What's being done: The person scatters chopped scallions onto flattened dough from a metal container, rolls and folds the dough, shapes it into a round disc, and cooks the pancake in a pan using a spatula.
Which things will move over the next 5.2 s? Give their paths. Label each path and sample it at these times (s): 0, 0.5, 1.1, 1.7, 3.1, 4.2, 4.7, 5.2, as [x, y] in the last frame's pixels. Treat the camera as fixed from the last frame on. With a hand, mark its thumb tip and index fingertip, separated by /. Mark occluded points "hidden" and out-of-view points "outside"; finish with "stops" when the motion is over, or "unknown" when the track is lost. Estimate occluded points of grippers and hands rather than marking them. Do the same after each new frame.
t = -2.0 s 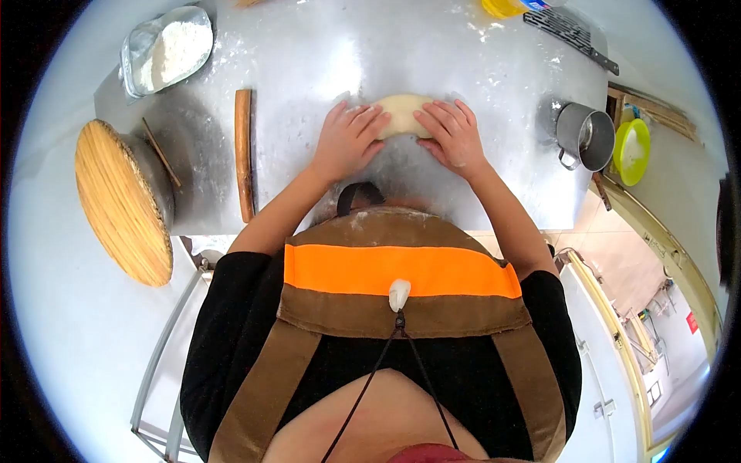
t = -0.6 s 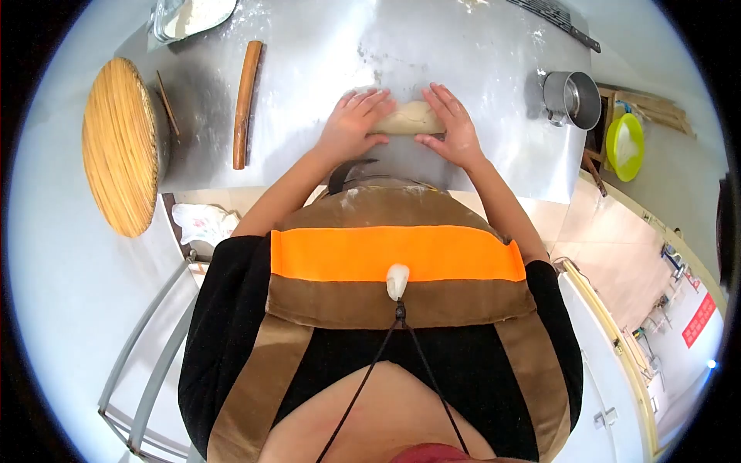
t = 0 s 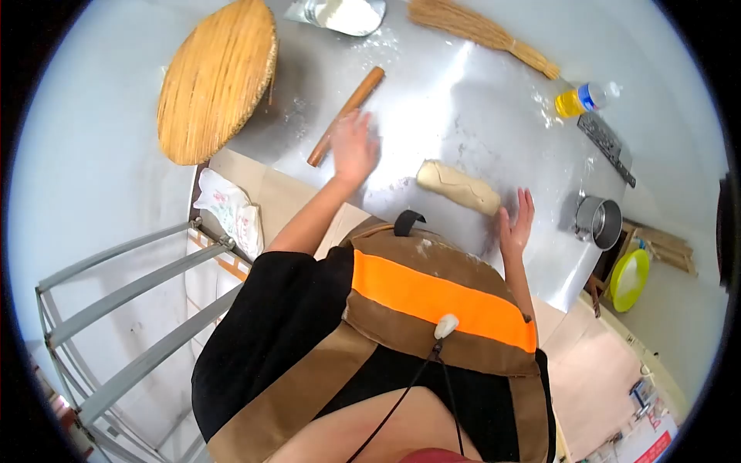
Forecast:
pale dough piece: [459, 188] [459, 188] [459, 188] [459, 188] [459, 188] [458, 197] [467, 161] [459, 138]
wooden rolling pin: [345, 115] [300, 91] [294, 99] stops
left hand: [376, 140]/[368, 114] [300, 112]/[290, 98] [359, 22]/[361, 14] [425, 64]/[429, 61] [457, 130]/[481, 124] [438, 197]/[455, 180] [441, 160]/[453, 142] [443, 140]/[456, 117]
right hand: [504, 210]/[521, 190] [510, 236]/[512, 232] [462, 267]/[461, 269] [446, 285]/[444, 288] [429, 297]/[428, 297] [474, 219]/[476, 196] [485, 187]/[488, 160] [469, 159]/[480, 132]

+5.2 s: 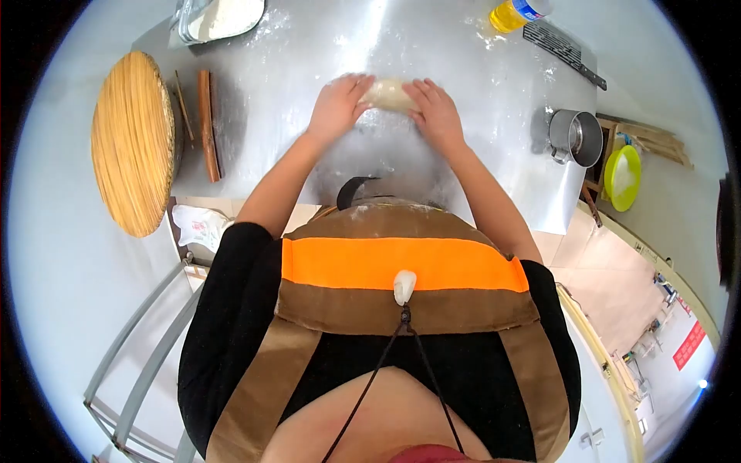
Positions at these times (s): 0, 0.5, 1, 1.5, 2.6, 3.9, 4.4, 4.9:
pale dough piece: [389, 95] [388, 110] [388, 53] [449, 129] [437, 123] [469, 115] [470, 120] [447, 99]
left hand: [370, 107]/[375, 77] [363, 122]/[364, 94] [395, 52]/[382, 40] [432, 167]/[471, 168] [482, 141]/[526, 140] [517, 166]/[552, 109] [510, 174]/[537, 108] [519, 120]/[520, 41]
right hand: [408, 114]/[409, 82] [415, 125]/[415, 93] [442, 66]/[424, 49] [460, 91]/[413, 100] [459, 90]/[426, 75] [510, 94]/[481, 58] [501, 99]/[486, 71] [501, 96]/[472, 62]

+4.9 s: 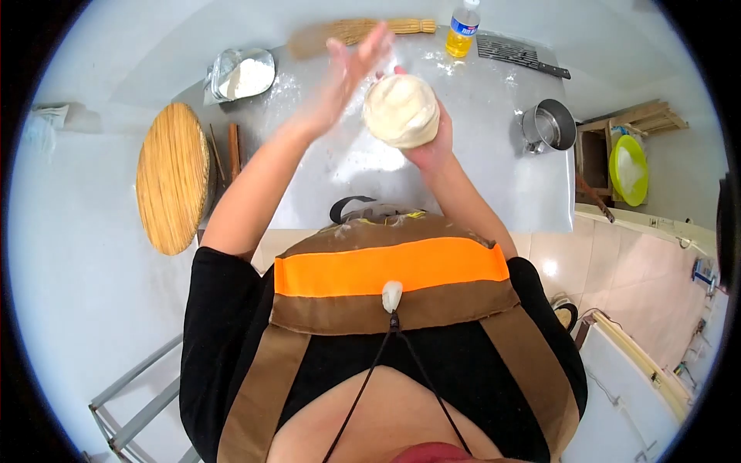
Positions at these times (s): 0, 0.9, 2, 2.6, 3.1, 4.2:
pale dough piece: [401, 110] [446, 131] [350, 100] [346, 100] [352, 104] [343, 98]
left hand: [387, 74]/[403, 39] [315, 138]/[309, 129] [335, 100]/[329, 79] [383, 102]/[386, 80] [378, 85]/[380, 65] [380, 106]/[384, 82]
right hand: [428, 89]/[398, 72] [475, 122]/[454, 100] [410, 125]/[409, 131] [442, 161]/[427, 160] [444, 170]/[434, 168] [449, 177]/[440, 176]

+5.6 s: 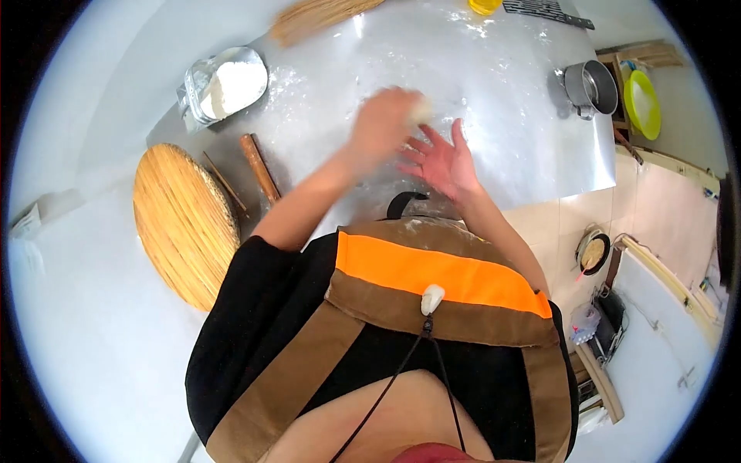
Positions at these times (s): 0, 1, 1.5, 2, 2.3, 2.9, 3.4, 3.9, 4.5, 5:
pale dough piece: [411, 112] [455, 136] [423, 124] [413, 126] [416, 121] [426, 129] [432, 129] [432, 129] [432, 129] hidden
left hand: [417, 129]/[417, 104] [416, 113]/[414, 95] [435, 104]/[429, 71] [438, 131]/[445, 98] [461, 129]/[461, 94] [439, 119]/[431, 85] [455, 109]/[446, 76] [542, 191]/[551, 155] [603, 224]/[615, 223] [634, 264]/[641, 260]
right hand: [451, 123]/[413, 130] [479, 127]/[464, 121] [465, 101]/[471, 83] [402, 124]/[403, 93] [497, 117]/[505, 101] [518, 179]/[513, 175] [510, 162]/[527, 142] [582, 203]/[565, 178] [571, 322]/[574, 323] [577, 329]/[576, 328]

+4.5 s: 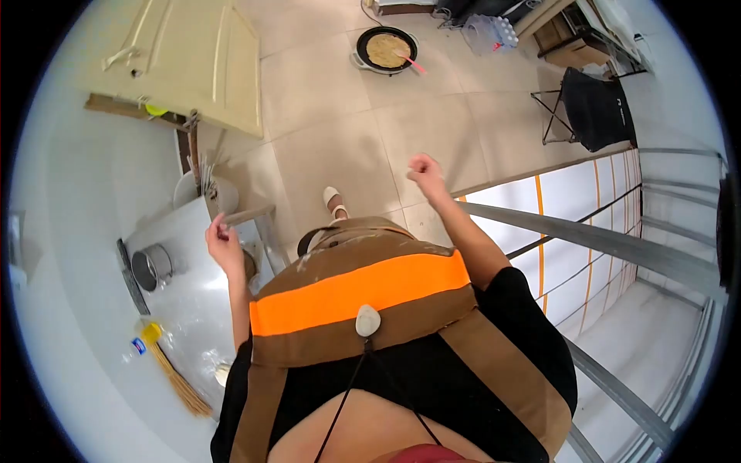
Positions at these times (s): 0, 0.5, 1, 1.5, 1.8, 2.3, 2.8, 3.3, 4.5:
pink-handled spatula: [411, 60] [411, 60] [411, 60] [405, 54] [404, 65] [413, 57] [398, 67] [395, 63] [380, 57]
left hand: [231, 231]/[223, 215] [304, 71]/[298, 56] [343, 35]/[340, 35] [336, 34]/[332, 31] [341, 32]/[337, 30] [345, 31]/[343, 28] [346, 31]/[345, 29] [340, 35]/[337, 34] [346, 34]/[346, 31]
right hand: [408, 176]/[410, 169] [459, 101]/[459, 104] [426, 71]/[429, 70] [417, 65]/[414, 57] [419, 70]/[414, 66] [424, 55]/[421, 56] [403, 75]/[404, 73] [394, 60]/[393, 60] [393, 62]/[390, 58]

